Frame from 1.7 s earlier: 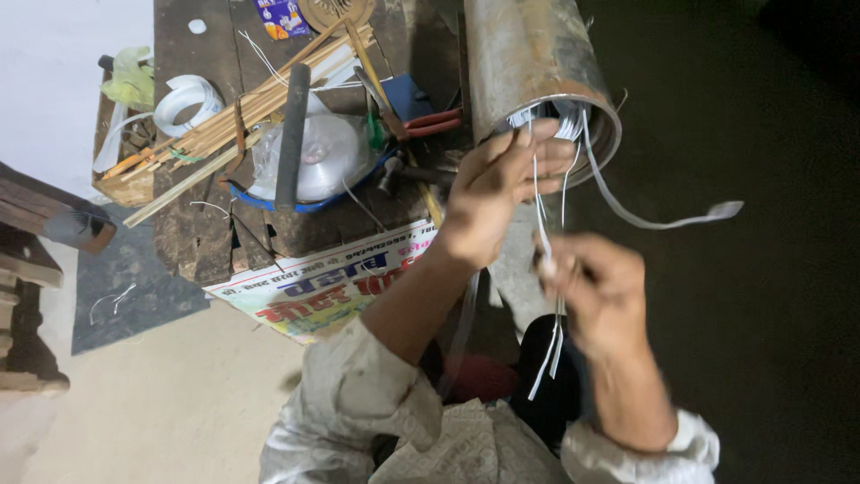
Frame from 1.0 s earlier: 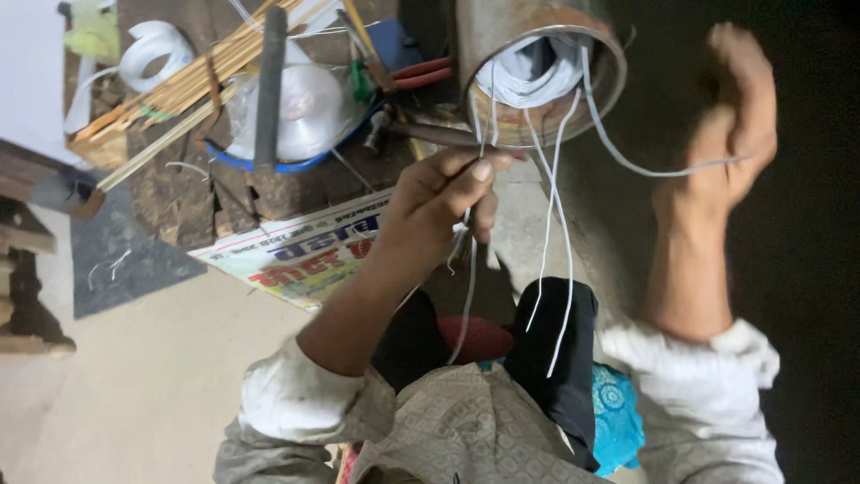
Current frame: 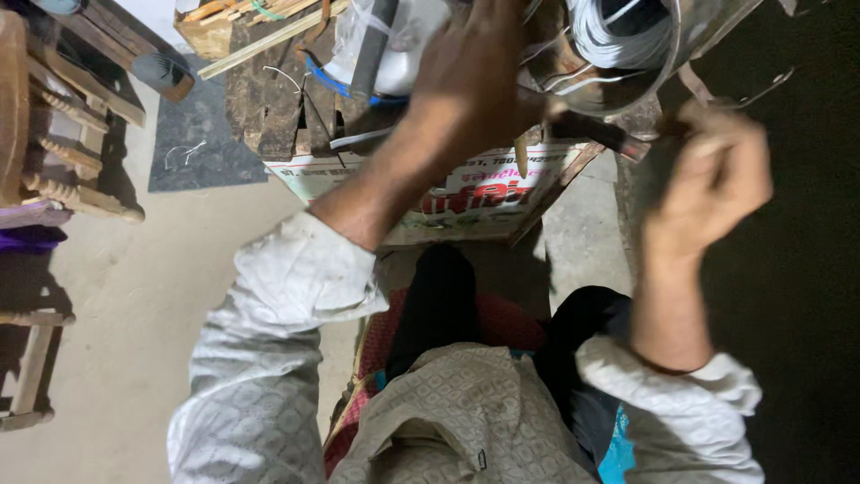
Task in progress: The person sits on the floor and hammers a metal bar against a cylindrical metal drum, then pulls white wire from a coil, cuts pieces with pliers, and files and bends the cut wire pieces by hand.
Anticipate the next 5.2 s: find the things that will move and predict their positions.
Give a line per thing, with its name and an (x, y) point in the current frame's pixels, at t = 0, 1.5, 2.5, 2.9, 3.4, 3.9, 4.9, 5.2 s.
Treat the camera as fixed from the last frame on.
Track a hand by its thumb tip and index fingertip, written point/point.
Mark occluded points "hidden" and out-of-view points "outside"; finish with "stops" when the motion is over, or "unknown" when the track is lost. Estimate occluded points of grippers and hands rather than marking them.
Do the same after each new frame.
red-handled pliers: hidden (555, 46) (607, 132) (573, 209) (565, 239) (524, 235) (473, 218) (477, 223)
bunch of white lead wires: hidden (561, 140) (545, 113) (541, 113) (561, 74) (544, 101) (540, 114) (545, 116)
right hand: (690, 139)/(677, 119) (541, 58)/(563, 26) (595, 143)/(608, 131) (571, 239)/(560, 228) (558, 280)/(552, 274) (525, 274)/(518, 230) (468, 240)/(464, 200) (466, 227)/(468, 194)

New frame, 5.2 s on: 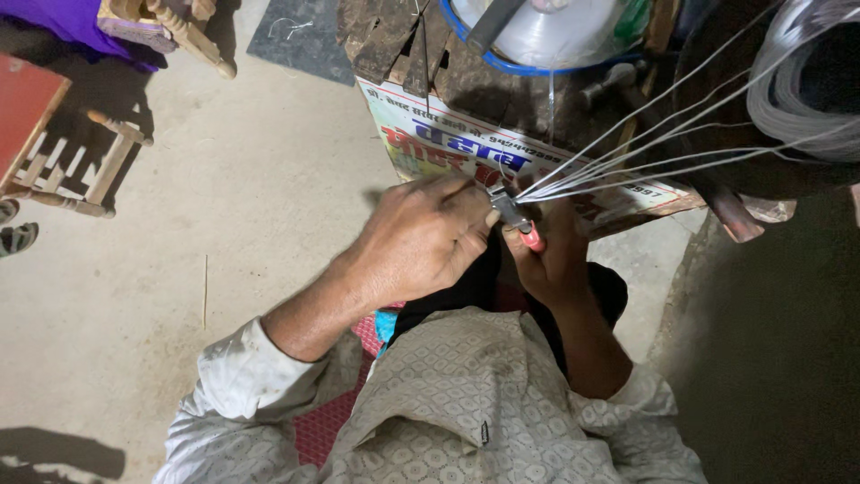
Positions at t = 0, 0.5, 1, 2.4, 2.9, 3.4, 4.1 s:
red-handled pliers: (520, 222) (510, 221) (509, 212) (603, 325) (586, 330) (567, 310) (575, 342)
bunch of white lead wires: (632, 155) (641, 150) (645, 150) (755, 336) stops
left hand: (481, 227)/(477, 212) (472, 228)/(474, 217) (480, 215)/(468, 221) outside unknown
right hand: (504, 224)/(522, 192) (482, 223)/(501, 203) (488, 211)/(503, 199) (584, 331)/(584, 323) (573, 339)/(578, 334) (562, 333)/(564, 315) (541, 352)/(559, 326)

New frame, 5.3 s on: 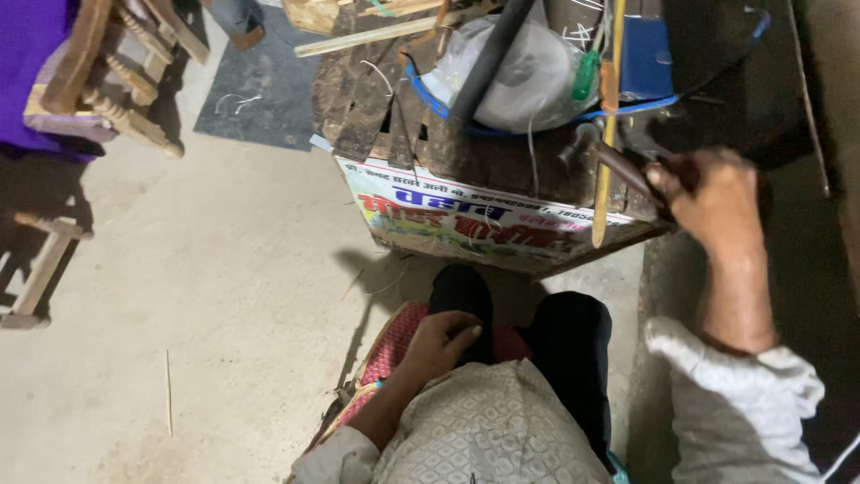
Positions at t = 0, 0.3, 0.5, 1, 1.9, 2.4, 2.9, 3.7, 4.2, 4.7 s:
cylindrical metal motor housing: (836, 108) (836, 108) (836, 108) (836, 108) (836, 108) (836, 108) (836, 108) outside outside outside
red-handled pliers: (676, 172) (681, 205) (685, 227) stops
long blade with orange handle: (609, 60) (609, 60) (609, 60) (605, 49) (529, 191) (574, 296) (688, 416) outside outside outside
left hand: (475, 331)/(477, 323) (479, 333)/(480, 326) (480, 336)/(480, 329) (507, 337)/(506, 327) (516, 269)/(524, 255) (599, 343)/(607, 335) outside outside outside outside
right hand: (656, 176)/(681, 161) (615, 131)/(640, 122) (605, 99)/(633, 97) (589, 90)/(633, 93) (557, 252)/(555, 249) (546, 370)/(541, 354) (666, 395)/(666, 407) (803, 296)/outside outside outside

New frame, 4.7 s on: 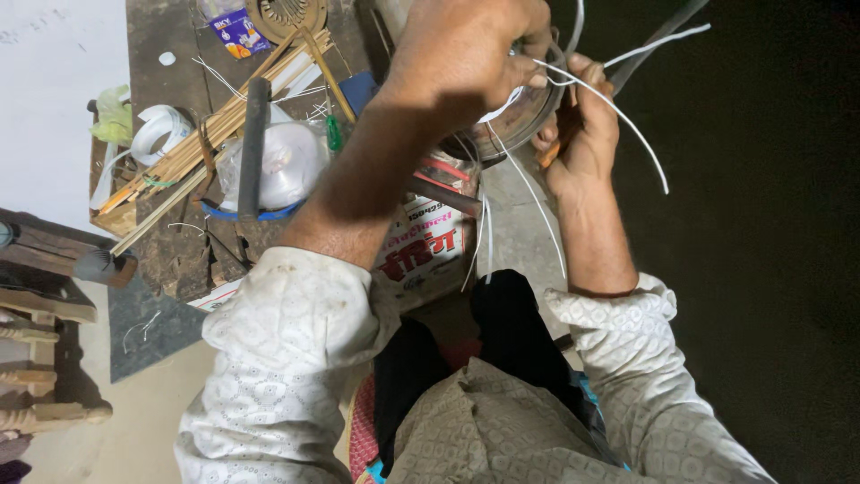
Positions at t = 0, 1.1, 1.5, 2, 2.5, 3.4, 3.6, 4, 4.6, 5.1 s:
cylindrical metal motor housing: (504, 94) (476, 116) stops
long blade with orange handle: (625, 74) (610, 108) (569, 79) (566, 88) (619, 148) (630, 198) (626, 197) (627, 194) (578, 230) (533, 240)
bunch of white lead wires: (558, 114) (518, 179) (502, 191) (489, 190) (491, 190) (509, 192) (538, 194) (555, 201) (567, 230) (565, 232)
left hand: (548, 77)/(530, 49) (451, 109)/(443, 81) (445, 158)/(443, 141) (426, 146)/(419, 143) (409, 171)/(414, 160) (503, 215)/(515, 193) (530, 218)/(541, 191) (541, 211)/(547, 187) (546, 225)/(552, 214) (552, 226)/(554, 203)
right hand: (601, 70)/(570, 63) (577, 151)/(546, 132) (505, 186)/(516, 140) (500, 184)/(532, 121) (605, 176)/(568, 180) (611, 239)/(591, 241) (616, 239)/(594, 235) (613, 229)/(607, 223) (555, 240)/(587, 223) (543, 231)/(579, 211)

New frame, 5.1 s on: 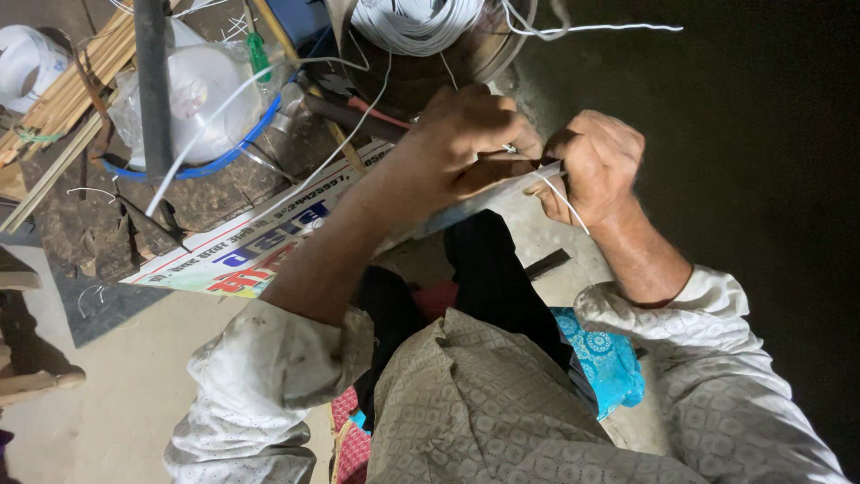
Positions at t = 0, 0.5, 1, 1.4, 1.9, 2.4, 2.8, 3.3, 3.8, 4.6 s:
long blade with orange handle: (504, 191) (530, 222) (607, 157) (577, 134) (712, 169) (564, 120) (575, 119) (571, 130) (644, 142) (567, 115)
bunch of white lead wires: (540, 175) (538, 184) (537, 179) (550, 186) (547, 155) stops
left hand: (526, 175)/(528, 146) (526, 177)/(527, 162) (524, 169)/(525, 158) (519, 163)/(528, 151) (540, 149)/(537, 140) (533, 149)/(525, 139) (532, 149)/(530, 139) (532, 146)/(531, 141) (541, 141)/(535, 133) (530, 145)/(533, 139)
right hand: (515, 180)/(557, 153) (549, 221)/(584, 201) (554, 207)/(546, 207) (554, 187)/(527, 190) (655, 203)/(623, 183) (560, 178)/(567, 138) (562, 171)/(557, 147) (604, 165)/(594, 161) (611, 194)/(610, 187) (549, 167)/(553, 145)

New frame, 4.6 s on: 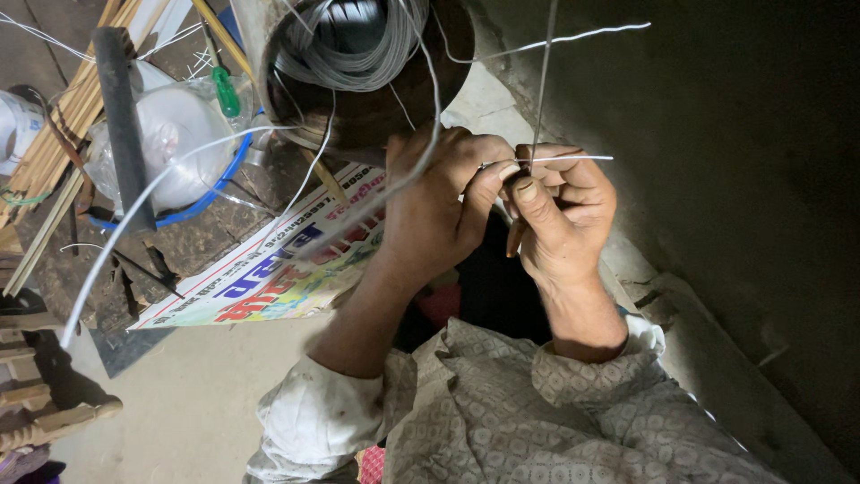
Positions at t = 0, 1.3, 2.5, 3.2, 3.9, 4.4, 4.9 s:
long blade with orange handle: (537, 128) (725, 115) (597, 251) (512, 245) (534, 181) (521, 178) (651, 192)
bunch of white lead wires: (521, 160) (498, 200) (491, 214) (490, 217) (504, 200) (510, 198) (507, 177)
left hand: (500, 168)/(502, 162) (482, 201)/(481, 189) (473, 211)/(477, 201) (476, 219)/(476, 208) (484, 203)/(491, 187) (480, 209)/(489, 186) (492, 185)/(483, 179)
right hand: (525, 186)/(528, 159) (703, 163)/(708, 157) (562, 248)/(604, 214) (503, 238)/(536, 213) (512, 218)/(512, 217) (529, 209)/(518, 226) (652, 209)/(614, 193)

